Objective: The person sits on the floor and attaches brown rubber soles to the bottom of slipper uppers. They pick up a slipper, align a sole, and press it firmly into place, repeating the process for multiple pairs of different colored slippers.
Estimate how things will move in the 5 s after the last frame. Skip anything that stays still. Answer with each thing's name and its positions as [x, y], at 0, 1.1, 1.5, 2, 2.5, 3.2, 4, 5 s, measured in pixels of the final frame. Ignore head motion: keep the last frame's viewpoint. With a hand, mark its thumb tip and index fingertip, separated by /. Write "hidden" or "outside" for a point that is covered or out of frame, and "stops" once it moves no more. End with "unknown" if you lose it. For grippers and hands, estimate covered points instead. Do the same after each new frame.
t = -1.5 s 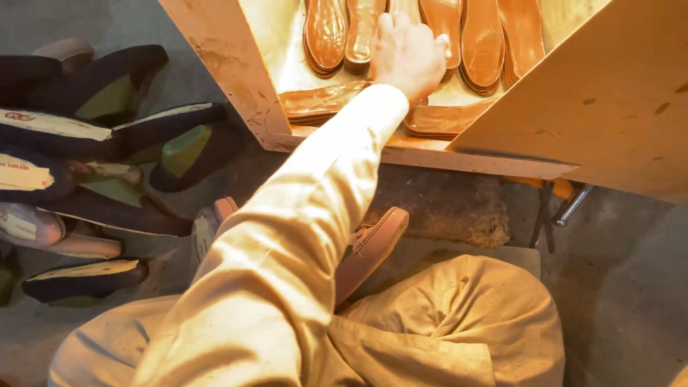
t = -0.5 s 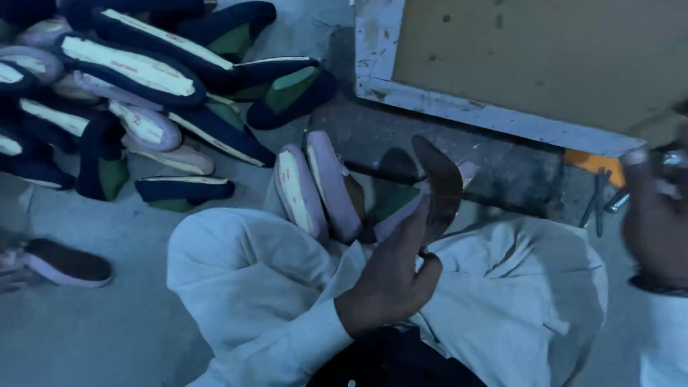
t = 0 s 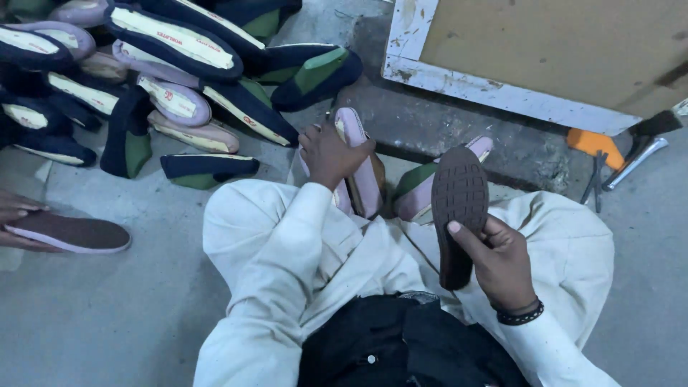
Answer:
brown rubber sole: [459, 215] [585, 315] [592, 307] [595, 316] [588, 314] [639, 310] [587, 302] [601, 311]
pink slipper: [359, 161] [565, 247] [571, 260] [563, 264] [556, 264] [586, 273] [564, 279] [594, 278]
left hand: [378, 149]/[339, 132] [607, 228]/[612, 195] [598, 211]/[632, 214] [639, 251]/[638, 230] [617, 243]/[626, 234] [537, 293]/[507, 264] [541, 339]/[548, 273] [653, 312]/[639, 243]
right hand: [456, 223]/[454, 218] [607, 304]/[640, 268] [594, 295]/[624, 258] [598, 300]/[628, 263] [590, 301]/[620, 261] [672, 322]/outside [632, 291]/[671, 286] [619, 305]/[646, 308]

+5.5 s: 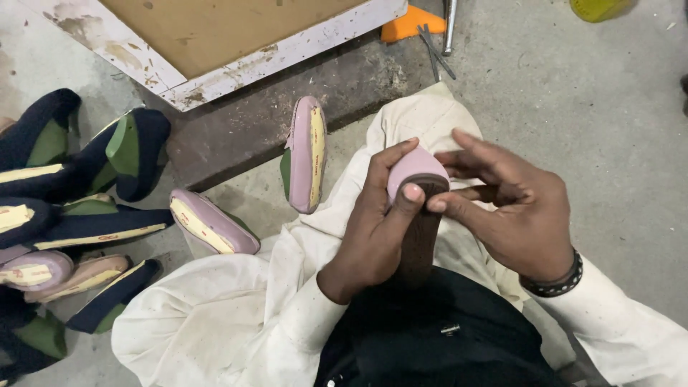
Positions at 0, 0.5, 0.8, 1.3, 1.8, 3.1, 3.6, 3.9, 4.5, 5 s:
brown rubber sole: [419, 228] [397, 222] [391, 201] [417, 198] [413, 201] [374, 234] [381, 254] [394, 267] [414, 242] [401, 197]
pink slipper: [414, 193] [417, 216] [414, 193] [440, 192] [435, 194] [387, 215] [388, 223] [398, 229] [418, 230] [391, 207]
left hand: [415, 186]/[415, 142] [396, 209]/[395, 184] [400, 202]/[402, 178] [452, 220]/[422, 180] [453, 237]/[404, 178] [378, 228]/[353, 173] [380, 219]/[380, 189] [375, 207]/[382, 186] [379, 149]/[392, 185] [382, 157]/[373, 130]
right hand: [433, 209]/[447, 158] [435, 184]/[418, 168] [426, 238]/[424, 183] [447, 252]/[463, 200] [422, 197]/[445, 178] [391, 244]/[404, 226] [392, 229]/[403, 219] [405, 215]/[403, 188] [420, 129]/[407, 168] [424, 286]/[419, 217]

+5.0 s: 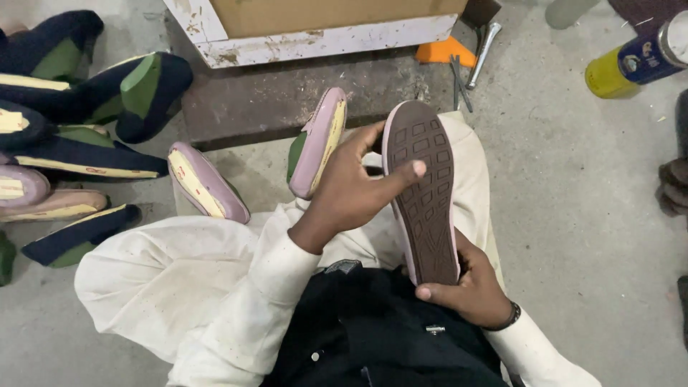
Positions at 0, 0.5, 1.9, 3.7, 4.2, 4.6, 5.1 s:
brown rubber sole: [423, 193] [431, 225] [254, 265] outside stops
pink slipper: [403, 204] [412, 207] [224, 243] hidden hidden hidden hidden
left hand: [417, 151]/[407, 127] [429, 212]/[434, 169] [216, 256]/[214, 220] [310, 83]/[314, 73] [315, 10]/[317, 1] outside outside
right hand: [413, 286]/[421, 223] [447, 200]/[459, 141] [242, 226]/[222, 207] [345, 45]/[350, 34] unknown

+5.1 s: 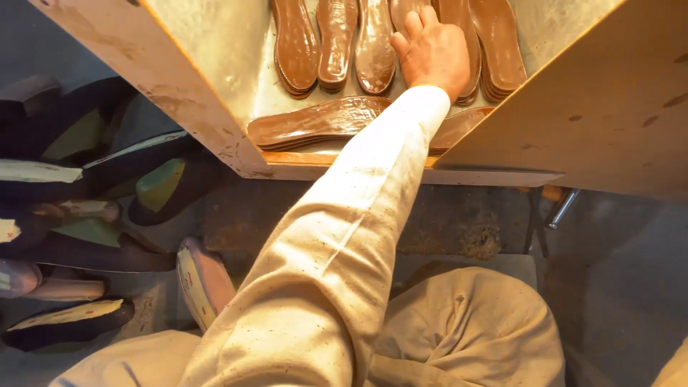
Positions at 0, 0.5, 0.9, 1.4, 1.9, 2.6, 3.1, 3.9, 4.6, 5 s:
brown cabinet door: hidden [582, 114] outside stops
brown rubber sole: [413, 22] [374, 124] outside outside outside outside outside outside outside outside
pink slipper: [356, 283] [356, 283] [356, 283] [360, 333] outside outside outside outside outside outside
left hand: [445, 52]/[450, 48] [362, 174]/[350, 155] [361, 342]/[371, 337] [377, 337]/[345, 283] outside outside outside outside outside outside

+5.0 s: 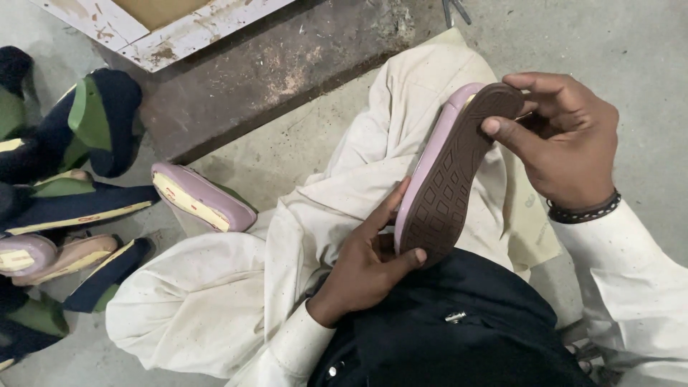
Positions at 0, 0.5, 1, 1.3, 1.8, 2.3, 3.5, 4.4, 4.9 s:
brown rubber sole: [454, 174] [446, 174] [436, 205] [448, 213] [425, 207] [404, 205] [409, 180] [372, 215] [388, 232]
pink slipper: [430, 161] [426, 160] [429, 164] [444, 167] [454, 201] [428, 197] [433, 174] [392, 200] [393, 202]
left hand: [424, 251]/[407, 182] [419, 251]/[403, 180] [446, 219]/[411, 135] [454, 179]/[451, 115] [410, 134]/[429, 75] [434, 222]/[407, 171] [446, 214]/[406, 156] [371, 216]/[339, 159] [393, 212]/[363, 173]
right hand: [487, 122]/[511, 82] [476, 118]/[491, 83] [459, 177]/[483, 143] [463, 175]/[487, 156] [439, 159]/[450, 83] [451, 157]/[437, 133] [397, 113]/[423, 82] [412, 256]/[419, 218] [394, 229]/[408, 192]

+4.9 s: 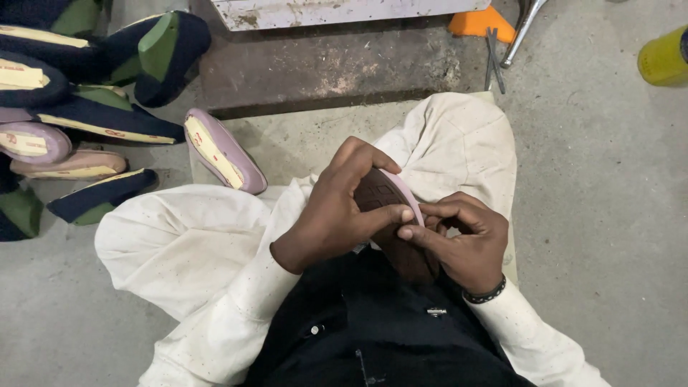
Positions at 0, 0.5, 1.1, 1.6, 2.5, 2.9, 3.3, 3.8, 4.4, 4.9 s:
brown rubber sole: [396, 228] [409, 250] [436, 252] [441, 171] [413, 235] [121, 310] outside outside outside outside
pink slipper: [409, 204] [420, 221] [433, 242] [459, 176] [401, 208] [139, 273] [0, 259] outside outside hidden
left hand: [409, 210]/[396, 171] [407, 172]/[425, 179] [409, 143]/[411, 180] [408, 66]/[380, 118] [426, 181]/[433, 171] [263, 203]/[245, 193] outside [40, 326]/[34, 347] [66, 238]/[65, 231] [306, 48]/[311, 35]
right hand: [398, 230]/[421, 203] [402, 206]/[420, 183] [431, 125]/[435, 166] [409, 260]/[420, 194] [446, 170]/[430, 153] [326, 220]/[314, 180] [205, 257]/[194, 232] [66, 312]/[50, 312] [67, 226]/[52, 225] outside

